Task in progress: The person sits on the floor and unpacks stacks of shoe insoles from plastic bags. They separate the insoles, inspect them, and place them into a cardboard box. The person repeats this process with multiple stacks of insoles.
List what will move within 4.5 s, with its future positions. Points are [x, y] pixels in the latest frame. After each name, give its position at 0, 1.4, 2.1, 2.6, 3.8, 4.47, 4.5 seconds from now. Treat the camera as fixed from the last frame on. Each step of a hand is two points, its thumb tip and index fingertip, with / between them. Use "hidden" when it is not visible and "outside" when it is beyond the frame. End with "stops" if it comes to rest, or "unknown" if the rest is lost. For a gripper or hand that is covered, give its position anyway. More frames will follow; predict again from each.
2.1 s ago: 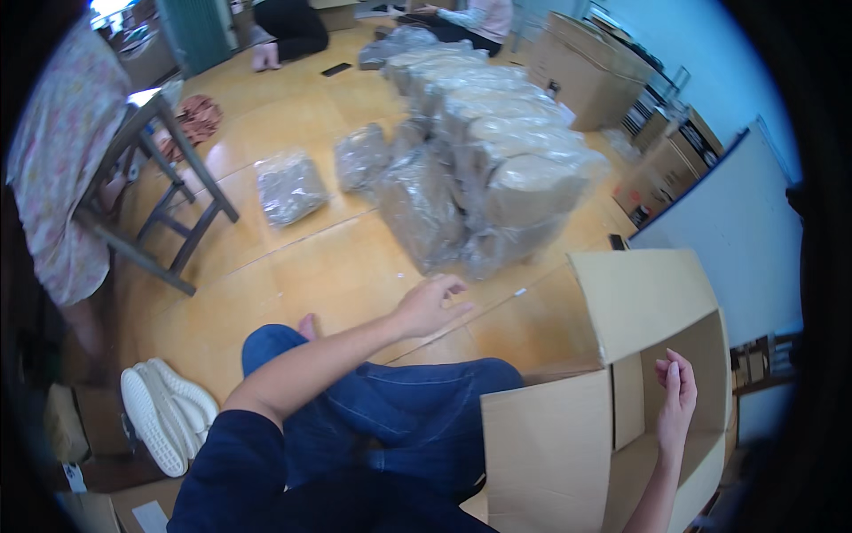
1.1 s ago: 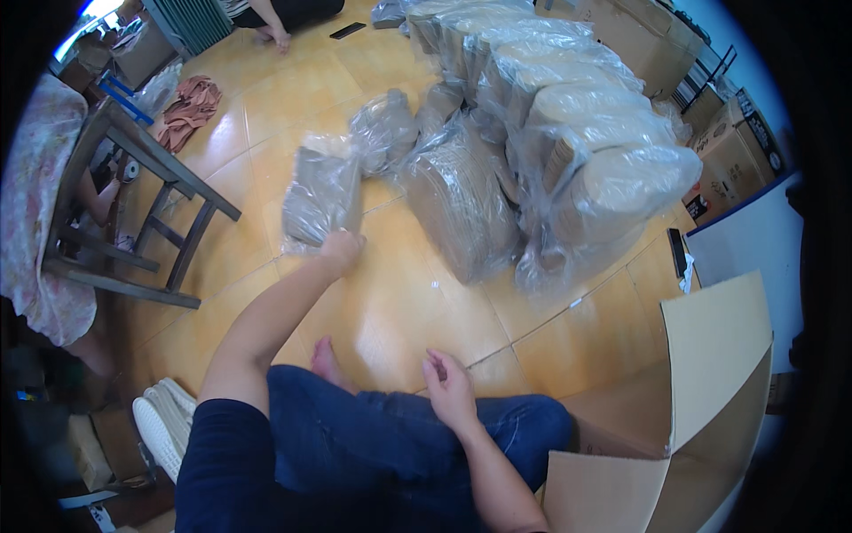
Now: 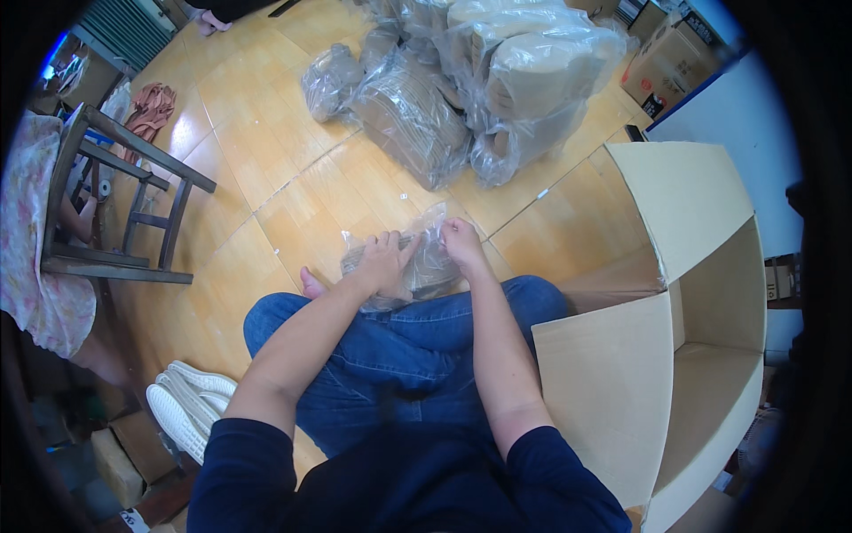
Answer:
clear plastic bag: [410, 259] [387, 225] [396, 227] [369, 220] [322, 239] [339, 255] [341, 258]
stack of tan insoles: [410, 268] [391, 229] [400, 232] [391, 233] [469, 237] [499, 220] [501, 220]
left hand: [409, 305]/[415, 236] [359, 201]/[357, 202] [362, 191]/[368, 185] [310, 182]/[328, 183] [266, 274]/[267, 261] [315, 276]/[311, 288] [317, 280]/[314, 295]
right hand: [441, 224]/[435, 230] [395, 274]/[411, 214] [392, 275]/[425, 239] [395, 274]/[412, 215] [515, 244]/[423, 220] [543, 221]/[457, 184] [547, 221]/[459, 184]

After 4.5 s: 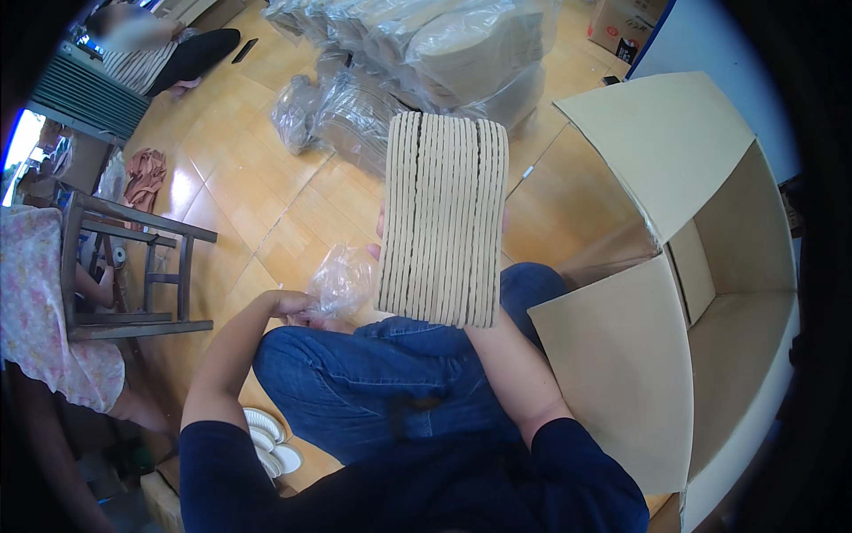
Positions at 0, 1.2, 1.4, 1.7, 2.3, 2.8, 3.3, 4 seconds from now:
clear plastic bag: [343, 280] [298, 304] stops
stack of tan insoles: [442, 219] [356, 233] [356, 234] [357, 241] [434, 238] [382, 236] [398, 253] [396, 254]
left hand: [324, 305]/[325, 320] [310, 227]/[364, 201] [306, 230]/[360, 202] [301, 237]/[354, 205] [431, 288]/[373, 214] [398, 234]/[331, 221] [411, 252]/[350, 225] [411, 254]/[343, 226]
right hand: [508, 204]/[409, 189] [421, 204]/[392, 199] [420, 212]/[395, 202] [441, 214]/[400, 208] [455, 193]/[404, 188] [403, 215]/[414, 206] [413, 238]/[428, 224] [412, 237]/[431, 217]

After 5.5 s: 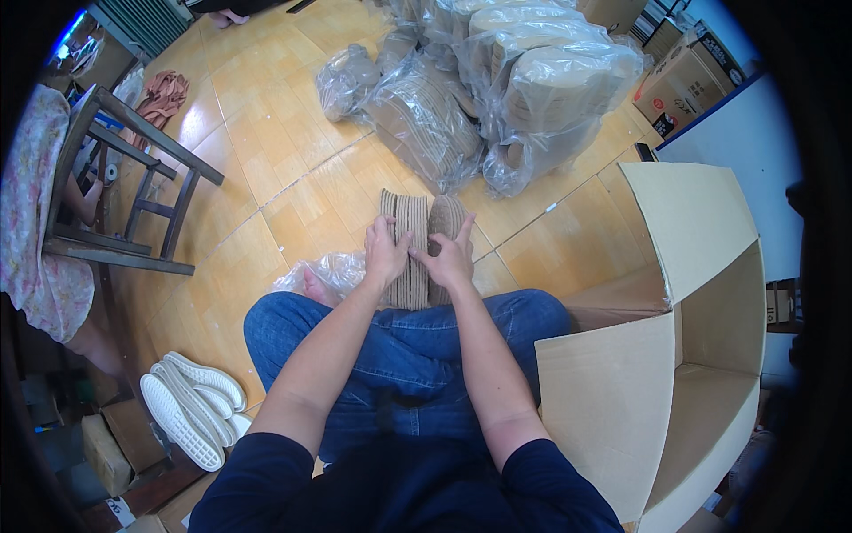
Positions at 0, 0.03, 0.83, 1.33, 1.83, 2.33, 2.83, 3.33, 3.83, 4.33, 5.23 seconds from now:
stack of tan insoles: [410, 249] [410, 249] [406, 250] [398, 248] [387, 246] [381, 243] [377, 242] [376, 225] stops
small stack of tan insoles: hidden hidden hidden [440, 240] [430, 243] [423, 245] [438, 223] [423, 239] [421, 239] [420, 233] [474, 231]
left hand: [408, 234]/[388, 220] [409, 234]/[388, 220] [410, 234]/[390, 219] [410, 235]/[393, 222] [395, 242]/[403, 231] [397, 237]/[361, 206] [365, 232]/[332, 225] [407, 219]/[429, 210] [413, 243]/[433, 227] [413, 240]/[426, 227] [408, 240]/[423, 218]
right hand: [413, 251]/[432, 238] [414, 251]/[432, 239] [419, 250]/[435, 239] [452, 225]/[444, 228] [428, 231]/[431, 233] [406, 258]/[407, 232] [441, 228]/[471, 194] [432, 254]/[458, 201] [438, 249]/[442, 213] [471, 225]/[472, 214] [481, 230]/[473, 210]

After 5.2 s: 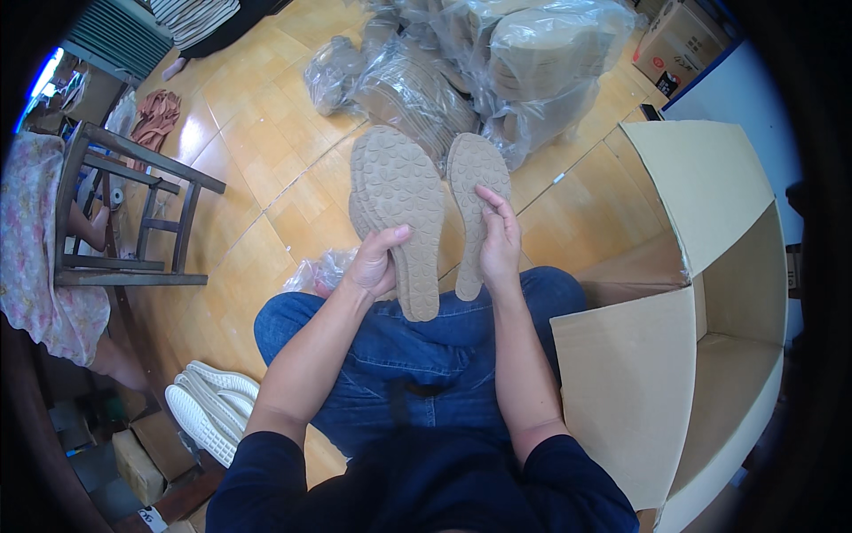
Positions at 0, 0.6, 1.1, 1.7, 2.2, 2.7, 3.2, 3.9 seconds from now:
small stack of tan insoles: [477, 211] [466, 218] [468, 217] [495, 212] [480, 217] [462, 226] [470, 230] [455, 233]
left hand: [405, 228]/[422, 202] [409, 220]/[423, 202] [414, 227]/[427, 208] [389, 206]/[417, 195] [394, 210]/[412, 199] [375, 195]/[411, 190] [374, 193]/[403, 184] [364, 191]/[401, 183]
right hand: [484, 209]/[473, 189] [444, 226]/[450, 219] [458, 214]/[461, 203] [513, 196]/[511, 175] [494, 199]/[478, 193] [486, 199]/[458, 191] [485, 200]/[451, 195] [483, 205]/[449, 195]

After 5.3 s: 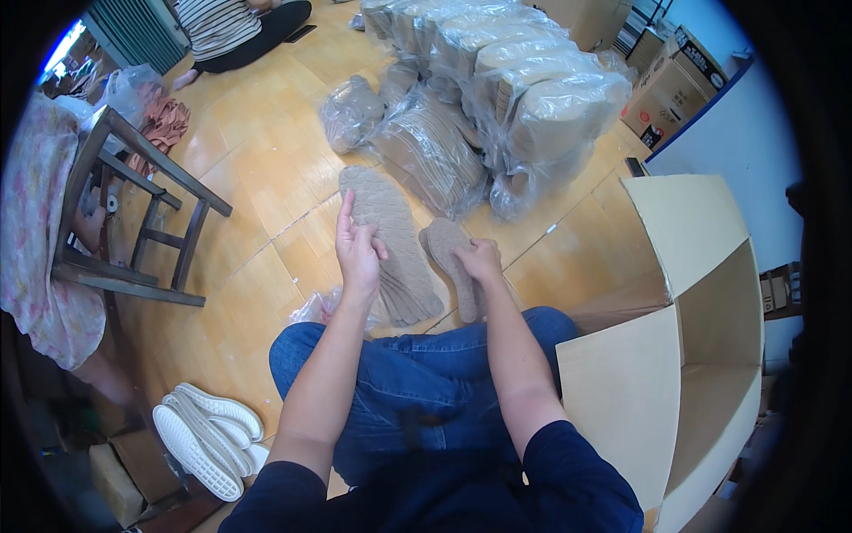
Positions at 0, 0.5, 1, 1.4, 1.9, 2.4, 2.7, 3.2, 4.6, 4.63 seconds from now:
stack of tan insoles: [403, 290] [403, 290] [402, 275] [401, 272] [405, 268] [406, 238] [600, 244] [699, 293] [690, 279] [694, 281]
small stack of tan insoles: [453, 264] [469, 277] stops
single tan insole: [386, 233] [400, 204] [428, 155] [499, 78] hidden hidden hidden hidden hidden hidden
left hand: [370, 224]/[350, 192] [362, 212]/[349, 192] [391, 254]/[360, 261] [396, 259]/[366, 267] [400, 264]/[366, 265] [384, 226]/[378, 218] [541, 244]/[504, 194] [534, 264]/[547, 234] [531, 274]/[508, 218] [532, 274]/[509, 218]
right hand: [455, 248]/[475, 234] [400, 206]/[399, 198] [445, 137]/[442, 153] [511, 89]/[499, 88] unknown

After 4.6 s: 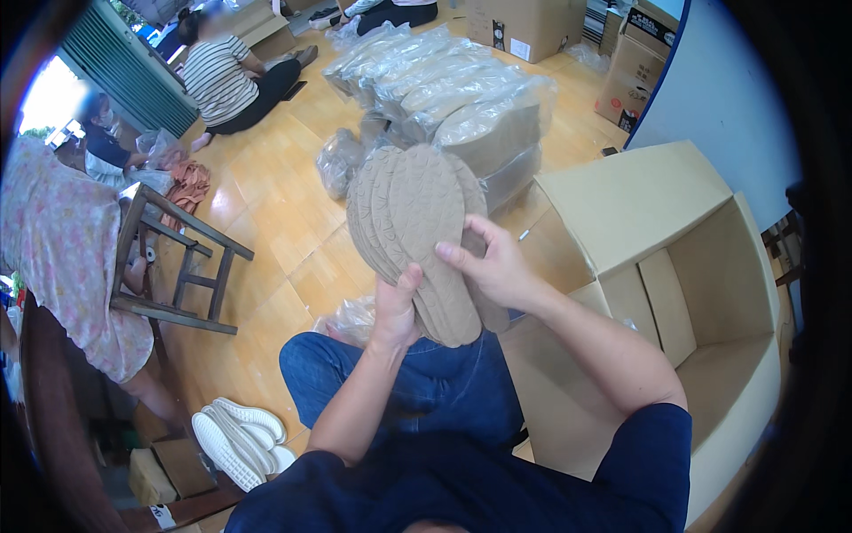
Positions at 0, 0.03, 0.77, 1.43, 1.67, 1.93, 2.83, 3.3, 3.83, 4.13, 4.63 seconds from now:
stack of tan insoles: [413, 240] [411, 240] [396, 239] [342, 264] [403, 247] [410, 247] [401, 254] [402, 253] [390, 253] [318, 238] [381, 237]
thin bunch of tan insoles: hidden hidden [471, 227] [478, 225] [474, 244] [473, 231] [471, 239] [472, 236] [479, 221] [492, 211] [450, 236]
left hand: [422, 267]/[415, 229] [423, 267]/[416, 229] [402, 262]/[403, 224] [336, 264]/[348, 258] [379, 247]/[409, 232] [406, 246]/[420, 227] [360, 245]/[407, 220] [371, 244]/[408, 223] [368, 244]/[378, 226] [301, 235]/[311, 217] [378, 237]/[394, 216]
right hand: [444, 244]/[439, 227] [445, 244]/[440, 226] [462, 222]/[449, 211] [476, 215]/[462, 204] [460, 227]/[448, 224] [460, 216]/[457, 206] [463, 222]/[457, 199] [464, 217]/[463, 198] [474, 206]/[474, 187] [495, 193]/[502, 157] [447, 243]/[442, 231]

